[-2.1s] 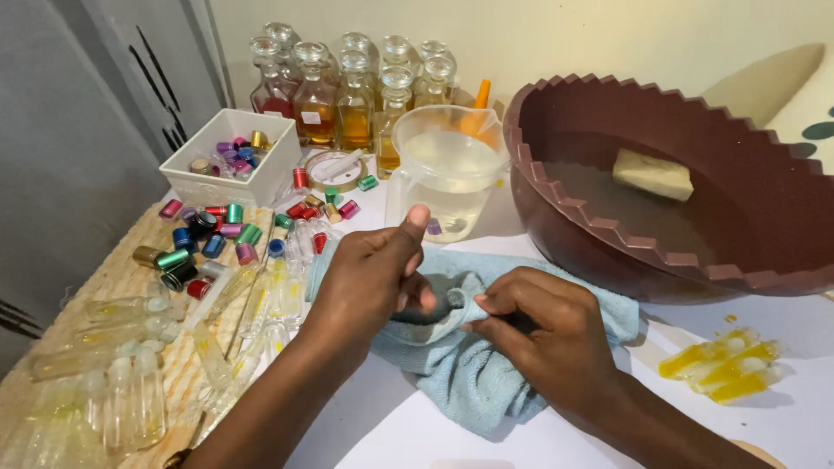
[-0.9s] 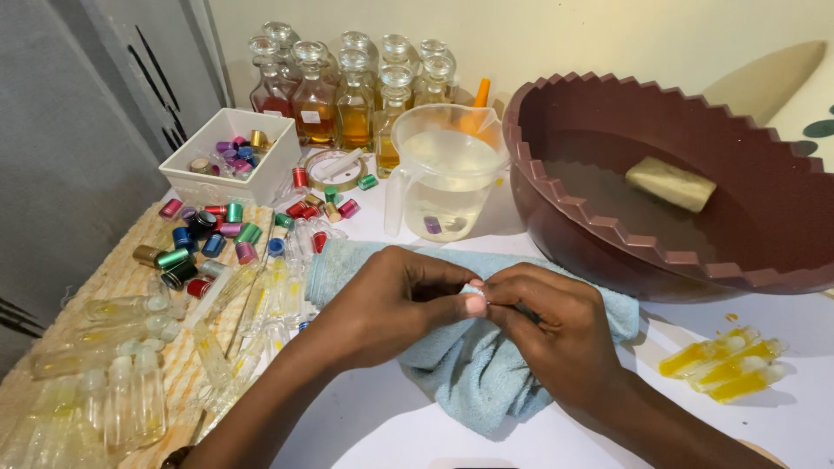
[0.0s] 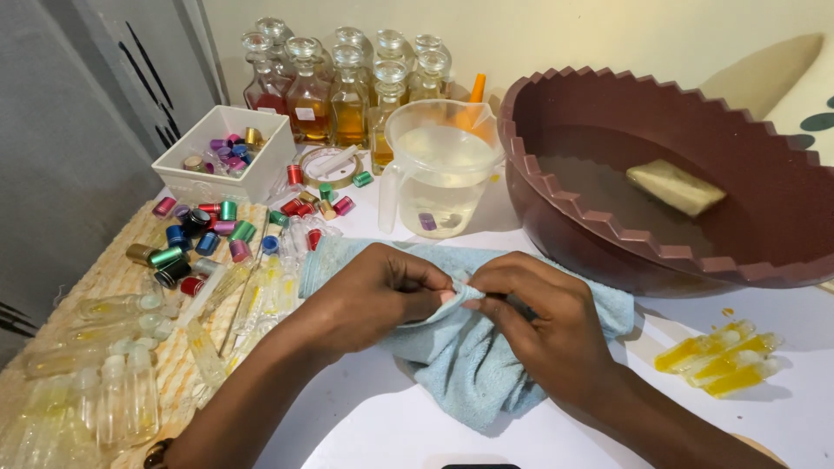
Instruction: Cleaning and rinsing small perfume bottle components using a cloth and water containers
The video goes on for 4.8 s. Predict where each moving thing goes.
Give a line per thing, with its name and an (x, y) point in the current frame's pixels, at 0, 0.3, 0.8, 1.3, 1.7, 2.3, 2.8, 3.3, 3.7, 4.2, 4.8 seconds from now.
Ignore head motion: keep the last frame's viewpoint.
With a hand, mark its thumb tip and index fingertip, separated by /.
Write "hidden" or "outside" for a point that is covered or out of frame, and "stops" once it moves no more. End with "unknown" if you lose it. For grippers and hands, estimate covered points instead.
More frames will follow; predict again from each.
left hand: (451, 297)/(457, 312) (471, 305)/(457, 304) (459, 298)/(456, 284) (461, 302)/(457, 290) (452, 300)/(462, 281) (456, 298)/(464, 278) (451, 274)/(464, 264) (427, 275)/(456, 269) (453, 270)/(459, 274) (470, 285)/(476, 285) (466, 284)/(475, 287)
right hand: (469, 300)/(469, 292) (490, 299)/(468, 295) (490, 294)/(465, 275) (490, 302)/(466, 293) (485, 297)/(480, 286) (480, 295)/(463, 272) (459, 307)/(457, 263) (456, 317)/(448, 256) (480, 276)/(487, 275) (486, 271)/(505, 308) (494, 263)/(529, 300)

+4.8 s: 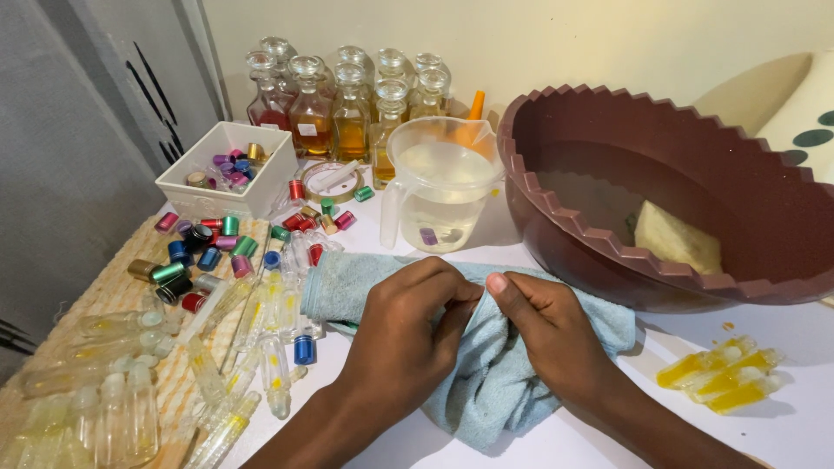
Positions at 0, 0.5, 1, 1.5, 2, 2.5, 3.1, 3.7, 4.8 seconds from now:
left hand: (466, 299)/(474, 302) (467, 294)/(475, 290) (463, 296)/(473, 293) (463, 299)/(469, 298) (463, 300)/(459, 309) (467, 304)/(474, 299) (467, 305)/(469, 304) (464, 309)/(450, 318) (469, 293)/(466, 308)
right hand: (494, 277)/(528, 314) (487, 296)/(507, 319) (487, 291)/(513, 318) (481, 289)/(510, 319) (475, 293)/(524, 320) (480, 287)/(520, 317) (477, 289)/(524, 318) (475, 292)/(531, 322) (474, 304)/(467, 300)

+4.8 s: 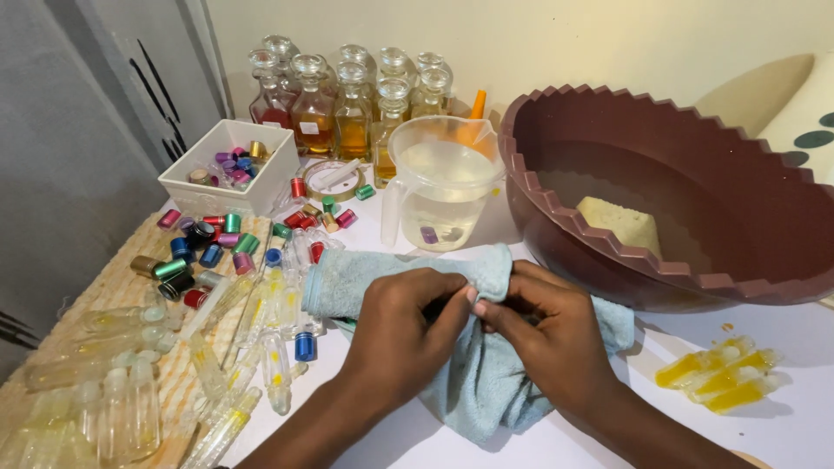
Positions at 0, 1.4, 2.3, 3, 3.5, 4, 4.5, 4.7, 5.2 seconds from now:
small clear plastic bottle plug: (472, 285) (472, 282) (475, 284) hidden hidden hidden (458, 280) (469, 289) (460, 265)
left hand: (471, 291)/(467, 306) (471, 292)/(470, 313) (479, 291)/(472, 312) (473, 289)/(466, 302) (460, 295)/(460, 295) (463, 309)/(469, 309) (471, 290)/(458, 273) (474, 288)/(458, 292) (458, 272)/(464, 266)
right hand: (476, 302)/(468, 298) (478, 298)/(483, 311) (480, 305)/(479, 300) (486, 301)/(474, 283) (481, 300)/(473, 283) (491, 288)/(509, 316) (483, 296)/(472, 302) (487, 304)/(484, 289) (493, 289)/(485, 272)

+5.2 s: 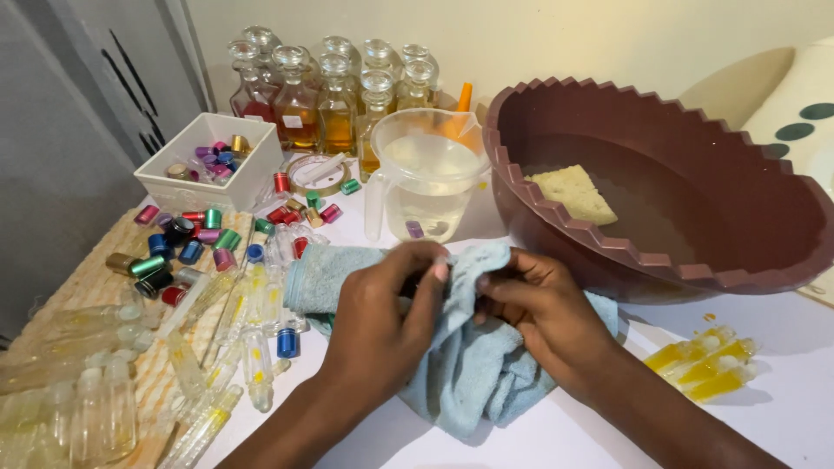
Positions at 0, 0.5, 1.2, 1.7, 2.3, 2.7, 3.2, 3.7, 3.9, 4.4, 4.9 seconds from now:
small clear plastic bottle plug: (442, 261) hidden hidden hidden hidden hidden hidden (450, 267) (454, 277) (459, 287) (447, 275)
left hand: (439, 268)/(446, 261) (435, 296)/(459, 276) (447, 288)/(458, 293) (449, 294)/(454, 291) (431, 296)/(455, 285) (445, 291)/(458, 279) (444, 297)/(461, 290) (444, 278)/(445, 268) (447, 282)/(452, 278) (446, 296)/(456, 298) (443, 285)/(444, 273)
right hand: (477, 284)/(470, 267) (468, 290)/(469, 302) (470, 281)/(474, 303) (471, 279)/(471, 301) (457, 292)/(483, 312) (468, 278)/(484, 306) (471, 274)/(498, 306) (488, 272)/(480, 274) (475, 280)/(466, 278) (469, 283)/(474, 298) (484, 263)/(485, 276)

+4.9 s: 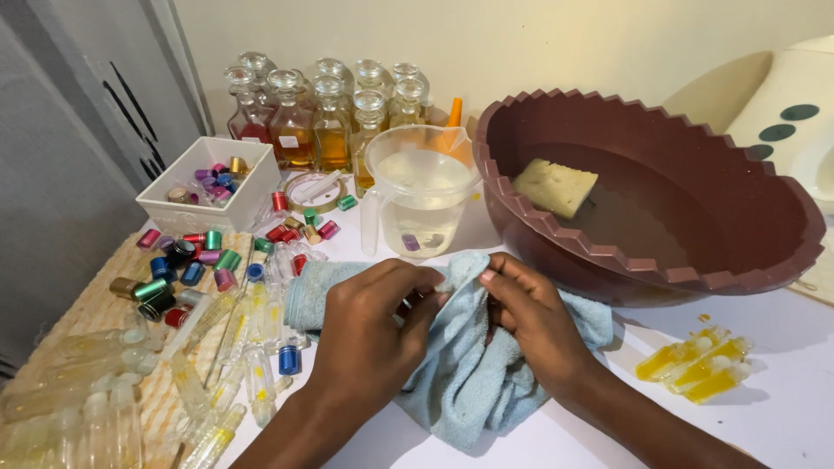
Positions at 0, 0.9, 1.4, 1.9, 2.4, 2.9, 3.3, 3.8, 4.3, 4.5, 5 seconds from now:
light blue cloth: (464, 349) (470, 355) (469, 353) (463, 353) (460, 351) (461, 351) (467, 353) (466, 352) (471, 312) (477, 309) (452, 342)
small clear plastic bottle plug: (443, 287) hidden hidden (444, 297) (441, 287) (446, 295) (451, 296) (457, 298) (417, 288) (420, 285) (415, 273)
left hand: (440, 296)/(441, 285) (453, 302)/(457, 314) (431, 320)/(447, 296) (450, 305)/(447, 295) (441, 292)/(449, 278) (449, 303)/(446, 291) (454, 314)/(458, 307) (448, 301)/(451, 301) (408, 293)/(419, 284) (410, 290)/(419, 287) (412, 280)/(418, 268)
right hand: (480, 273)/(482, 286) (470, 295)/(475, 304) (458, 292)/(463, 304) (460, 298)/(456, 299) (466, 296)/(460, 289) (456, 305)/(450, 291) (467, 304)/(460, 295) (470, 297)/(481, 267) outside/(417, 299) outside/(412, 310) (439, 359)/(440, 240)

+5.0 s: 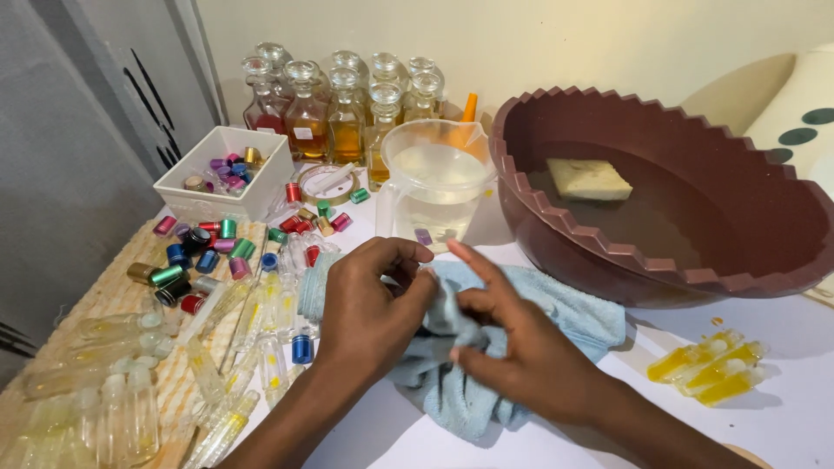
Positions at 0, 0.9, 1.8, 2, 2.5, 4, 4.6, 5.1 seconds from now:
left hand: (425, 274)/(431, 263) (462, 293)/(470, 286) (463, 288)/(459, 306) (451, 278)/(451, 287) (461, 310)/(455, 324) (465, 304)/(462, 305) (458, 297)/(462, 294) (452, 294)/(465, 281)
right hand: (451, 353)/(453, 234) (479, 305)/(503, 307) (478, 309)/(482, 319) (489, 290)/(492, 300) (487, 314)/(468, 313) (488, 314)/(476, 306) (469, 311)/(462, 286) (476, 303)/(474, 281)

